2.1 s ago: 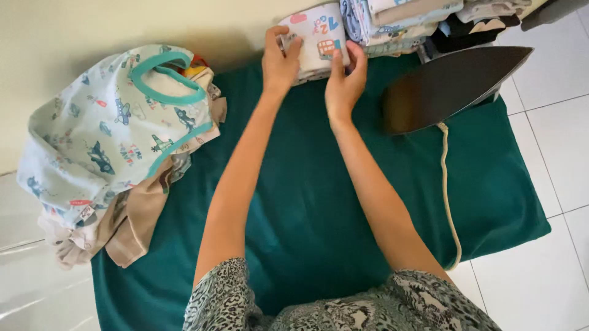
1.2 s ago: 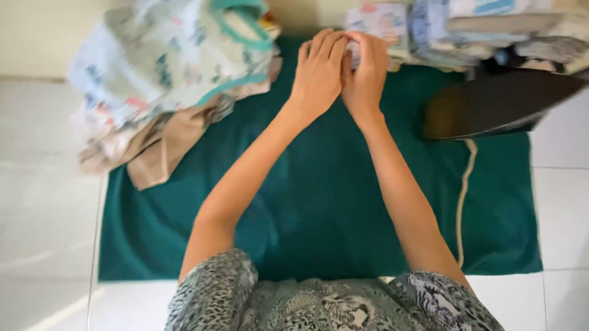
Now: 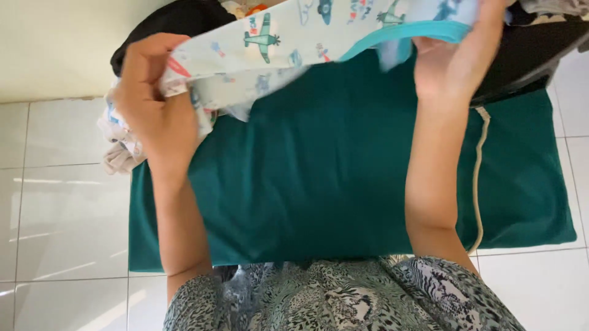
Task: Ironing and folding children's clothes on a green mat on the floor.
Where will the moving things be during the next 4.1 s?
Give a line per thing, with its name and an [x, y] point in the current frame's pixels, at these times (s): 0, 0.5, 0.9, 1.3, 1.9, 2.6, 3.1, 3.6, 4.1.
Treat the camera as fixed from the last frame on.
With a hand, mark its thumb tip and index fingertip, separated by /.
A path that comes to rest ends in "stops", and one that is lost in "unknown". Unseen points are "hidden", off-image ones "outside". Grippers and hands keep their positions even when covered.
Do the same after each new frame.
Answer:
light blue airplane-print tank top: [308, 41] [313, 130] [338, 150] [340, 142] [339, 141] [338, 142] [336, 144] [336, 126] [338, 121]
left hand: [173, 77]/[179, 44] [329, 213]/[337, 164] [288, 93]/[287, 86] [309, 58]/[285, 26] [281, 125]/[268, 123] [263, 159]/[245, 139] [316, 100]/[300, 69] [280, 34]/[283, 22] [279, 149]/[254, 128]
right hand: [495, 17]/outside [381, 14]/[386, 11] [377, 61]/[392, 30] [401, 57]/[395, 31] [411, 128]/[420, 118] [415, 141]/[431, 133] [346, 98]/[367, 68] [390, 30]/[388, 14] [406, 145]/[427, 130]

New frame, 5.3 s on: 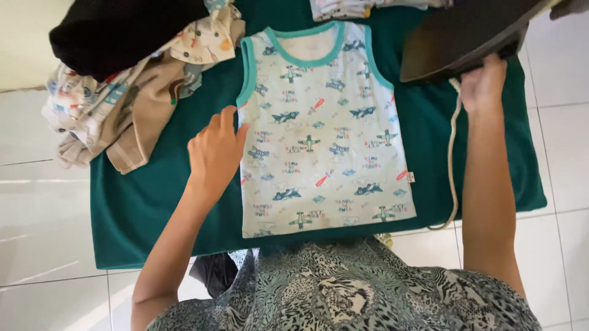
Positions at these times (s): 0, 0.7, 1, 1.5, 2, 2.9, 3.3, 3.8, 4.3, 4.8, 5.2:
black clothes iron: [467, 39] [305, 125] [287, 89] [332, 139] [362, 139] [343, 159] [310, 92] [301, 164] [301, 175] [311, 185] [340, 158]
left hand: [245, 125]/[229, 108] [242, 116]/[235, 123] [242, 116]/[234, 122] [240, 116]/[232, 125] [239, 114]/[231, 121] [235, 107]/[229, 113] [197, 89]/[213, 100] [244, 109]/[239, 96] stops
right hand: [480, 43]/[477, 29] [307, 112]/[328, 103] [277, 69]/[299, 55] [339, 127]/[363, 113] [369, 126]/[394, 121] [359, 163]/[351, 146] [325, 74]/[320, 61] [320, 172]/[309, 155] [320, 188]/[311, 171] [327, 186]/[322, 179] [354, 165]/[354, 151]

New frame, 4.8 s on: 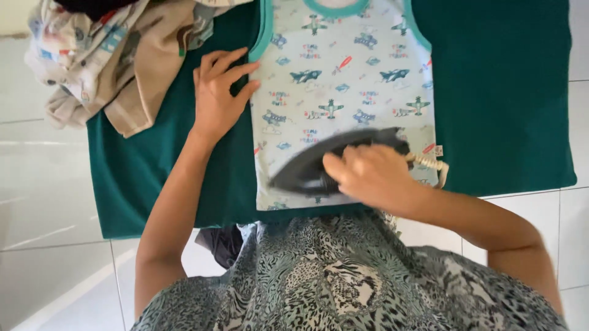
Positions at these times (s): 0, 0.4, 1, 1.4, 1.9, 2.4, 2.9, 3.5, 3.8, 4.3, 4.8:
black clothes iron: [336, 165] [364, 136] [368, 122] [365, 49] [323, 76] [328, 105] [347, 128] [326, 60] [317, 58] [361, 99] [391, 36]
left hand: [257, 84]/[257, 64] [256, 84]/[255, 64] [281, 162]/[290, 161] [280, 181]/[291, 172] [278, 199]/[293, 184] [279, 205]/[293, 186] [279, 204]/[291, 188] [281, 125]/[280, 90] [280, 121]/[279, 86] [286, 119]/[277, 86] [293, 115]/[279, 80]
right hand: [346, 166]/[343, 158] [375, 144]/[377, 128] [382, 117]/[380, 102] [382, 30]/[381, 18] [331, 59]/[327, 45] [335, 95]/[333, 84] [362, 126]/[360, 111] [318, 33]/[319, 3] [310, 26]/outside [362, 79]/[363, 51] outside

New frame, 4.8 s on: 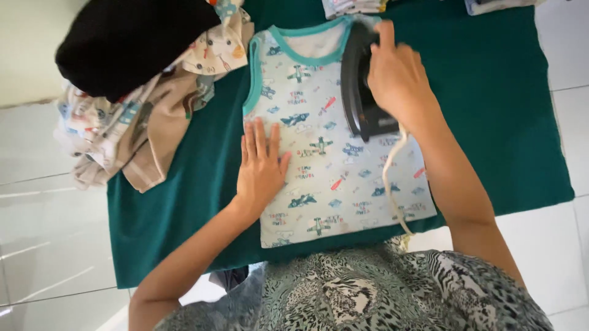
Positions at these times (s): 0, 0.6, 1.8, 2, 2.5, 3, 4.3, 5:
black clothes iron: [368, 81] [373, 149] [330, 83] [336, 117] [365, 197] [381, 169] [318, 172] [309, 182]
left hand: [288, 154]/[272, 125] [284, 155]/[269, 125] [268, 152]/[255, 123] [261, 148]/[256, 121] [259, 145]/[253, 118] [260, 147]/[252, 119] [251, 147]/[242, 149] [240, 222]/[238, 220]
right hand: [373, 51]/[382, 30] [376, 138]/[379, 115] [341, 61]/[337, 49] [347, 101]/[343, 89] [375, 203]/[371, 193] [394, 161]/[388, 148] [337, 165]/[331, 153] [325, 180]/[311, 172]

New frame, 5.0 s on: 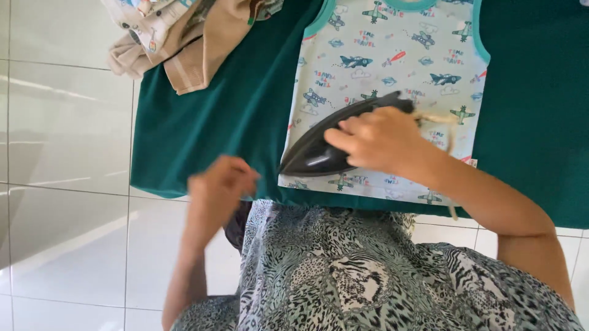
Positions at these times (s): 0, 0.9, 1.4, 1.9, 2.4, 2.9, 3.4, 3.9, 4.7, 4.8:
light blue airplane-print tank top: [387, 85] [387, 85] [387, 85] [387, 85] [387, 85] [387, 85] [365, 100] [363, 83] [360, 105] [357, 114]
black clothes iron: [342, 141] [419, 162] [411, 152] [404, 49] outside outside outside stops
left hand: [250, 174]/[248, 172] [288, 142]/[289, 111] [288, 186]/[283, 109] [286, 190]/[286, 112] [284, 156]/[272, 117] [258, 95]/[245, 87] [260, 83]/[250, 86] [248, 32]/[220, 17] [257, 170]/[263, 147] [254, 178]/[264, 156]
right hand: [350, 146]/[338, 134] [412, 166]/[408, 159] [397, 164]/[397, 144] [421, 37]/[423, 12] outside outside [494, 86]/[515, 88] [491, 35]/[518, 15] [448, 176]/[447, 167] [443, 189]/[444, 181]

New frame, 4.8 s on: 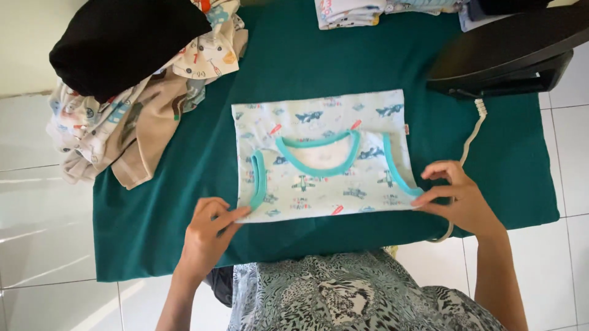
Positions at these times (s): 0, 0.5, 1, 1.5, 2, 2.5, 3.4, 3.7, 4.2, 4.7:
light blue airplane-print tank top: [322, 156] [327, 125] [325, 119] [325, 128] stops
black clothes iron: [506, 55] [506, 55] [506, 55] [506, 55] [506, 55] [436, 44] [336, 113] [379, 112] [361, 123] [284, 136]
left hand: [239, 225]/[246, 203] [246, 102]/[238, 101] [292, 108]/[288, 78] [302, 129]/[273, 91] [286, 130]/[253, 87] [231, 130]/[205, 103] [246, 180]/[259, 156] [243, 177]/[256, 154] [238, 175]/[253, 154] [204, 149]/[215, 132]
right hand: [418, 210]/[416, 203] [405, 85]/[406, 83] [350, 103]/[347, 84] [351, 125]/[374, 85] [514, 102]/[534, 96] [471, 50]/[481, 42] [344, 104]/[353, 98] [391, 90]/[397, 86] [372, 118]/[371, 104] [286, 133]/[290, 122]

